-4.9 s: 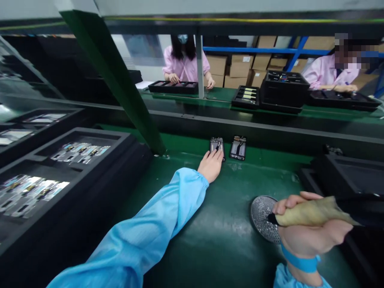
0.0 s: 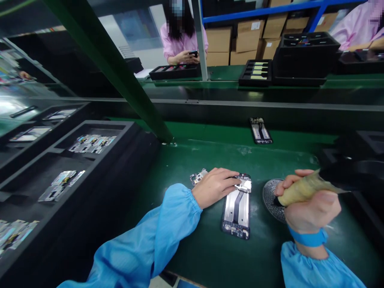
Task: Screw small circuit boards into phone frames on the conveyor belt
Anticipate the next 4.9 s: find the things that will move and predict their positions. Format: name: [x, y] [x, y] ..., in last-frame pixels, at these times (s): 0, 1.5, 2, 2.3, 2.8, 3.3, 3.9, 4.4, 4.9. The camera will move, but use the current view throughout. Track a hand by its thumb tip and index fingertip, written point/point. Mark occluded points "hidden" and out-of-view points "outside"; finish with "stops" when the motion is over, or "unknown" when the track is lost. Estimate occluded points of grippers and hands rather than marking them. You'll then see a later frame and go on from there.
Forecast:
phone frame with black ribbon cable: [238, 206] [242, 209] stops
left hand: [236, 187]/[240, 182] [237, 187]/[241, 179] [237, 190]/[241, 185] [240, 185]/[242, 183] [241, 177]/[240, 178] [241, 177]/[242, 179] [242, 178]/[240, 180] [241, 173]/[242, 176] [239, 189]/[241, 183]

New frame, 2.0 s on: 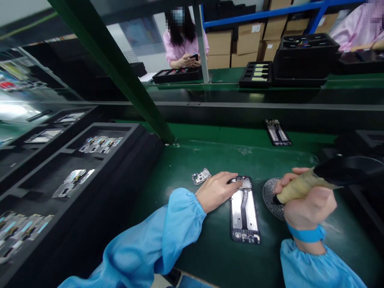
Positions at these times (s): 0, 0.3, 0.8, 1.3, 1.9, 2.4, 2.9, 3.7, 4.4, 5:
electric screwdriver with tape-wrapped grip: [307, 183] [307, 183] [309, 183] [307, 182] [307, 183] [309, 184] [308, 182] [317, 191] [292, 186] [308, 181]
phone frame with black ribbon cable: [244, 210] [244, 210] [244, 210] [244, 210] [244, 210] [245, 210] [244, 209] [250, 237] stops
small circuit board: [243, 184] [243, 183] [242, 183] [242, 183] [242, 183] [242, 183] [242, 183] [251, 205] stops
left hand: [238, 189]/[242, 184] [240, 184]/[242, 182] [242, 176]/[241, 178] [241, 176]/[243, 178] [242, 177]/[241, 179] [241, 172]/[243, 175] [239, 188]/[241, 182] [246, 209]/[249, 205] [247, 211]/[249, 205] [238, 210]/[241, 206]
right hand: [329, 188]/[296, 173] [329, 188]/[296, 173] [328, 187]/[295, 173] [326, 185]/[296, 174] [325, 185]/[297, 173] [326, 185]/[296, 173] [327, 188]/[296, 173] [345, 203]/[297, 176] [305, 199]/[279, 178] [326, 193]/[291, 174]

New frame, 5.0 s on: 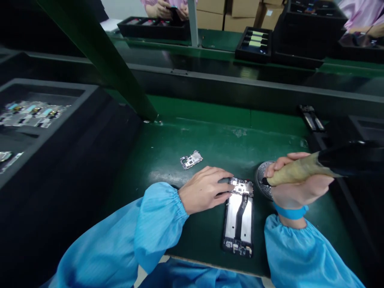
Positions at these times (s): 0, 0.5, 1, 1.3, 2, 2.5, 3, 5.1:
electric screwdriver with tape-wrapped grip: [312, 166] [276, 171] [310, 174] [314, 162] [292, 177] [275, 189] [340, 176] hidden
phone frame with black ribbon cable: [239, 217] [229, 219] [232, 218] [240, 214] [231, 218] [230, 219] [243, 214] hidden
small circuit board: [241, 188] [220, 190] [225, 189] [244, 186] [223, 189] [218, 188] [244, 186] hidden
left hand: [231, 194]/[233, 189] [233, 194]/[235, 189] [233, 192]/[233, 189] [231, 191]/[233, 189] [233, 192]/[234, 189] [232, 192]/[233, 189] [247, 250]/[249, 224] outside
right hand: [335, 180]/[292, 158] [294, 181]/[259, 159] [321, 177]/[287, 156] [343, 171]/[292, 152] unknown

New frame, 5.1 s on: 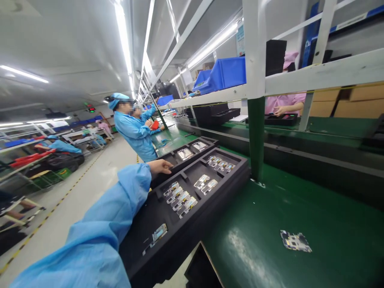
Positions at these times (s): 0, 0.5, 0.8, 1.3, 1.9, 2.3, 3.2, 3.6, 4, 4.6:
phone frame with black ribbon cable: [185, 153] [187, 152] [203, 167] [288, 249] outside outside outside outside outside outside
small circuit board: [296, 241] [296, 241] [296, 241] [296, 241] [296, 241] [333, 261] outside outside outside outside
left hand: [176, 166]/[173, 165] [193, 151]/[189, 149] unknown

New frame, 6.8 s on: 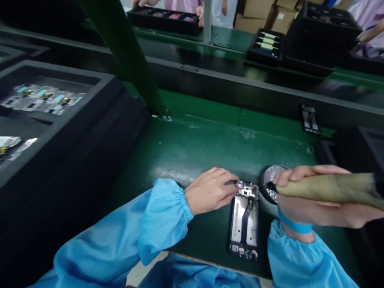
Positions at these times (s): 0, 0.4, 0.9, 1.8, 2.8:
electric screwdriver with tape-wrapped grip: [301, 177] [330, 174] [323, 179] [307, 190] [320, 174]
phone frame with black ribbon cable: [245, 221] [245, 219] [246, 221] [245, 220] [251, 230]
small circuit board: [247, 190] [246, 190] [248, 191] [246, 190] [254, 206]
left hand: [236, 195]/[238, 190] [234, 192]/[237, 190] [236, 194]/[237, 190] [240, 197]/[243, 180] [245, 216]/[259, 185]

